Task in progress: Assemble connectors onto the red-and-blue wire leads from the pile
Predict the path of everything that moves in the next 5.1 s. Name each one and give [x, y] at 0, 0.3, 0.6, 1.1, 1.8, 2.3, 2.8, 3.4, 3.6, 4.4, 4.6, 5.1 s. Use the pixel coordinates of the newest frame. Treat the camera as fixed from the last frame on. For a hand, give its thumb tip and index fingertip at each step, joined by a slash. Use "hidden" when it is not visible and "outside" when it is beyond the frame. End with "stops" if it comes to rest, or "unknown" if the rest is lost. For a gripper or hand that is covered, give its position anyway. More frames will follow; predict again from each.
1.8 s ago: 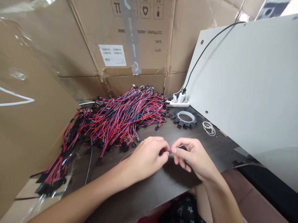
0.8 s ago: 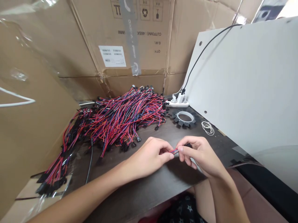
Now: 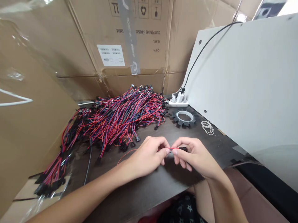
bundle of red-and-blue wire leads with black connectors: [171, 150] [172, 151] [172, 150] [173, 151] [173, 149] [174, 150] [175, 153] [175, 154] [175, 154] [175, 153] [174, 154] [173, 151]
left hand: [169, 151]/[169, 155] [170, 152]/[170, 158] [169, 150]/[169, 157] [166, 151]/[171, 158] [167, 150]/[171, 154] [168, 151]/[171, 158] [170, 154]/[171, 159] [171, 155]/[171, 160] [171, 155]/[170, 160] [169, 154]/[169, 161] [168, 155]/[170, 161] [166, 152]/[168, 157]
right hand: [171, 150]/[172, 153] [172, 148]/[174, 153] [174, 145]/[175, 148] [174, 145]/[176, 148] [178, 147]/[178, 150] [178, 146]/[181, 150] [178, 150]/[180, 156] [178, 151]/[181, 157] [179, 150]/[182, 157] [181, 148]/[184, 156] [181, 148]/[184, 156] [179, 146]/[182, 151]

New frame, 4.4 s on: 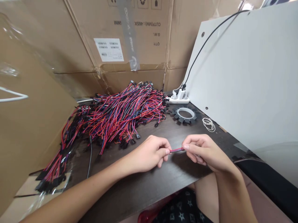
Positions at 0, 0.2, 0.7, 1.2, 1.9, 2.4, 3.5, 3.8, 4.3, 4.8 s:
bundle of red-and-blue wire leads with black connectors: [176, 150] [175, 151] [174, 148] [176, 147] [176, 146] [175, 143] [171, 142] [172, 143] [171, 143] [169, 144]
left hand: [170, 151]/[169, 158] [169, 152]/[170, 158] [167, 149]/[168, 154] [168, 150]/[169, 155] [169, 150]/[170, 154] [169, 147]/[169, 151] [165, 147]/[169, 150] stops
right hand: [182, 145]/[185, 153] [181, 145]/[185, 153] [180, 143]/[183, 148] [180, 138]/[182, 143] [182, 134]/[184, 140] [182, 134]/[180, 133] [177, 134]/[178, 138] [178, 135]/[177, 138] [174, 138]/[178, 143] [170, 141]/[173, 146]

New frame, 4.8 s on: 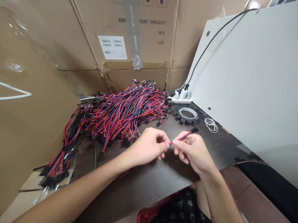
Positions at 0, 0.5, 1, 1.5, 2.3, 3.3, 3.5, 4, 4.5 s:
left hand: [169, 147]/[170, 149] [169, 146]/[170, 149] [168, 145]/[169, 147] [168, 143]/[168, 148] [164, 147]/[170, 148] [159, 153]/[172, 149] [159, 151]/[171, 149] [172, 142]/[170, 148] [171, 143]/[171, 149]
right hand: [172, 141]/[175, 145] [171, 143]/[174, 148] [171, 140]/[174, 146] [172, 138]/[175, 144] [173, 138]/[177, 144] [175, 137]/[178, 142] [175, 138]/[179, 142] [174, 137]/[178, 142] [181, 131]/[176, 137]

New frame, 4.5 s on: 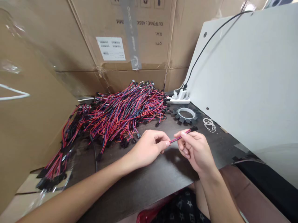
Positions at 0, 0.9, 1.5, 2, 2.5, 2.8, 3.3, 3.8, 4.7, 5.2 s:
bundle of red-and-blue wire leads with black connectors: [174, 140] [176, 141] [179, 145] [179, 145] [179, 143] [178, 142] [175, 137] [175, 138] [178, 139] [175, 141]
left hand: [169, 144]/[170, 150] [171, 144]/[171, 150] [172, 147]/[172, 155] [169, 147]/[172, 155] [169, 144]/[170, 151] [168, 143]/[171, 148] [166, 138]/[170, 141] [166, 138]/[169, 142] [172, 143]/[171, 146] [172, 144]/[172, 150]
right hand: [179, 131]/[175, 137] [187, 130]/[180, 136] [190, 129]/[183, 130] [187, 129]/[184, 123] [191, 131]/[186, 131] [189, 133]/[182, 131] [176, 136]/[169, 132] [179, 133]/[176, 131] [218, 134]/[199, 128] [182, 136]/[174, 139]

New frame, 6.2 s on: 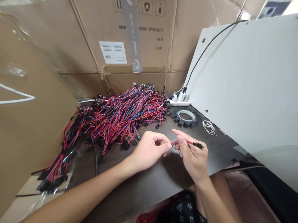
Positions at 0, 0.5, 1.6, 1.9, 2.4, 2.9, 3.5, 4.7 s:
left hand: [173, 146]/[173, 152] [172, 145]/[172, 151] [171, 143]/[170, 146] [171, 143]/[170, 147] [169, 143]/[169, 147] [171, 145]/[171, 149] [172, 145]/[171, 150] [172, 144]/[172, 148]
right hand: [177, 137]/[172, 131] [178, 132]/[174, 146] [178, 134]/[182, 146] [175, 136]/[180, 145] [173, 137]/[176, 147] [178, 134]/[180, 152] [172, 138]/[176, 148] [185, 129]/[172, 134]

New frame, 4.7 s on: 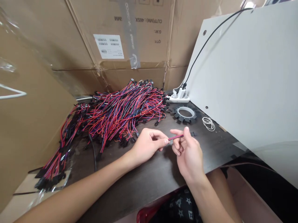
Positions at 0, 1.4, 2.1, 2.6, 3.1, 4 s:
bundle of red-and-blue wire leads with black connectors: [173, 138] [171, 145] [172, 145] [174, 142] [173, 136] [170, 144]
left hand: [171, 142]/[170, 145] [166, 146]/[167, 151] [165, 145]/[166, 151] [167, 140]/[169, 143] [165, 136]/[166, 138] [166, 145]/[166, 150]
right hand: [185, 126]/[171, 131] [176, 144]/[172, 149] [178, 144]/[178, 143] [183, 142]/[180, 134] [185, 135]/[178, 128] [174, 143]/[172, 145]

